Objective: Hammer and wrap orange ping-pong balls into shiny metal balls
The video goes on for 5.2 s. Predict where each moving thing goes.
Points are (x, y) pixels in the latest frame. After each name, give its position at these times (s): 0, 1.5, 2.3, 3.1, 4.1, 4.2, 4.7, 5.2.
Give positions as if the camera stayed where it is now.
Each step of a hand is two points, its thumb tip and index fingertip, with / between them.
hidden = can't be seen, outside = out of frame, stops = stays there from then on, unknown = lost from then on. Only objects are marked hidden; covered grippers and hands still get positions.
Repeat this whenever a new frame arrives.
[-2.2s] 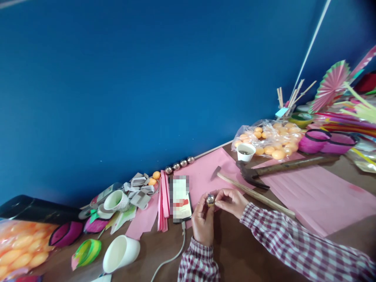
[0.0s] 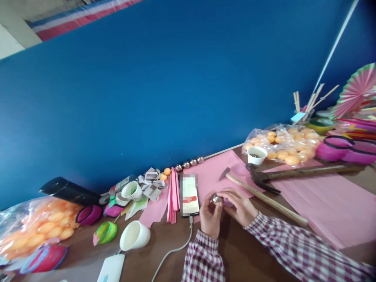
orange ping-pong ball partly covered in shiny metal: (216, 199) (209, 198) stops
small hammer with light wooden handle: (260, 196) (258, 204) (259, 203) (257, 206) (260, 202) stops
left hand: (221, 202)/(215, 191) (215, 201)/(211, 193) (214, 201)/(212, 195) (210, 199)/(209, 196) (213, 201)/(207, 191) (212, 200)/(204, 189) (216, 201)/(206, 190) (216, 201)/(206, 189)
right hand: (224, 203)/(217, 194) (243, 198)/(238, 189) (244, 198)/(238, 188) (243, 201)/(236, 190) (245, 196)/(240, 185) stops

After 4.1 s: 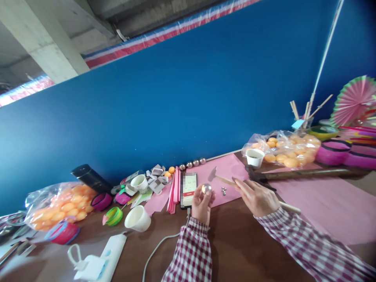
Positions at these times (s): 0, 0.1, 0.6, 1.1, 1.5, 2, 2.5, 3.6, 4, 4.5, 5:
small hammer with light wooden handle: (250, 191) (250, 191) (249, 193) (250, 193) (250, 195) (248, 197) (249, 194) (260, 189) (259, 190) (257, 192) (256, 193)
right hand: (238, 187)/(234, 178) (238, 188)/(233, 178) (237, 188)/(233, 181) (237, 187)/(234, 180) (236, 189)/(232, 181) (236, 191)/(230, 182) (236, 190)/(231, 180) (247, 182)/(240, 176) (246, 183)/(240, 180) (243, 185)/(238, 184) (231, 187)/(227, 184)

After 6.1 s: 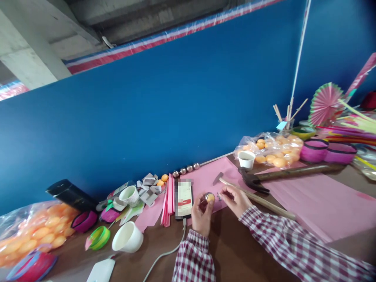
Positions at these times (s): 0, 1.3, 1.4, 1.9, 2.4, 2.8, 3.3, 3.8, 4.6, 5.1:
right hand: (221, 194)/(221, 196) (217, 199)/(218, 201) (218, 199)/(218, 201) (218, 200)/(218, 202) (217, 200)/(218, 202) (217, 201)/(219, 203) (217, 201)/(219, 201) (217, 201)/(220, 201) (216, 200)/(218, 196) (215, 203)/(214, 195)

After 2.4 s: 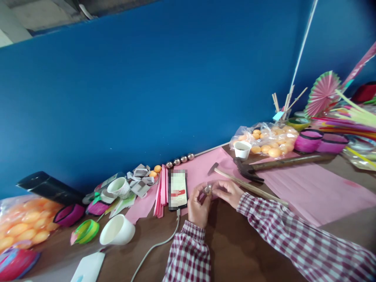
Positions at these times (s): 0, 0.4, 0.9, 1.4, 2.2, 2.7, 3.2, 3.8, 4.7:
orange ping-pong ball partly covered in shiny metal: (208, 189) (208, 190) (208, 190) (209, 190) (208, 190) (209, 190) (209, 191) (199, 187) (196, 189)
small hammer with light wooden handle: (245, 185) (245, 185) (245, 185) (245, 185) (245, 185) (245, 185) (245, 185) (245, 184) (236, 184)
left hand: (212, 195)/(208, 184) (211, 196)/(208, 185) (211, 196)/(208, 185) (212, 195)/(209, 185) (210, 193)/(208, 185) (205, 190)/(205, 183) (204, 190)/(204, 183) (193, 188)/(194, 182) (192, 187)/(193, 183)
right hand: (212, 190)/(213, 193) (212, 192)/(214, 193) (212, 192)/(214, 191) (212, 191)/(215, 191) (212, 191)/(213, 186) (210, 194)/(209, 185) (210, 194)/(206, 186) (234, 176)/(228, 175) (222, 181)/(215, 173)

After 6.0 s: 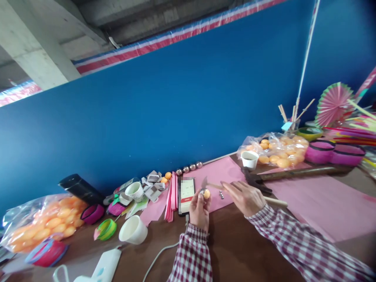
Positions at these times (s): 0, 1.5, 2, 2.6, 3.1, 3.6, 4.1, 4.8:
orange ping-pong ball partly covered in shiny metal: (205, 193) (207, 195) (208, 195) (209, 196) (208, 195) (211, 195) stops
small hammer with light wooden handle: (241, 193) (253, 195) stops
left hand: (201, 194)/(201, 190) (202, 193)/(203, 194) (203, 194)/(204, 188) (204, 194)/(205, 190) (207, 195)/(206, 189) (207, 194)/(207, 188) (212, 197)/(209, 188) (214, 198)/(210, 188)
right hand: (229, 188)/(222, 181) (223, 191)/(225, 195) (223, 192)/(223, 195) (225, 192)/(224, 193) (221, 194)/(221, 196) (218, 193)/(218, 194) (218, 195)/(219, 197) (218, 196)/(219, 198)

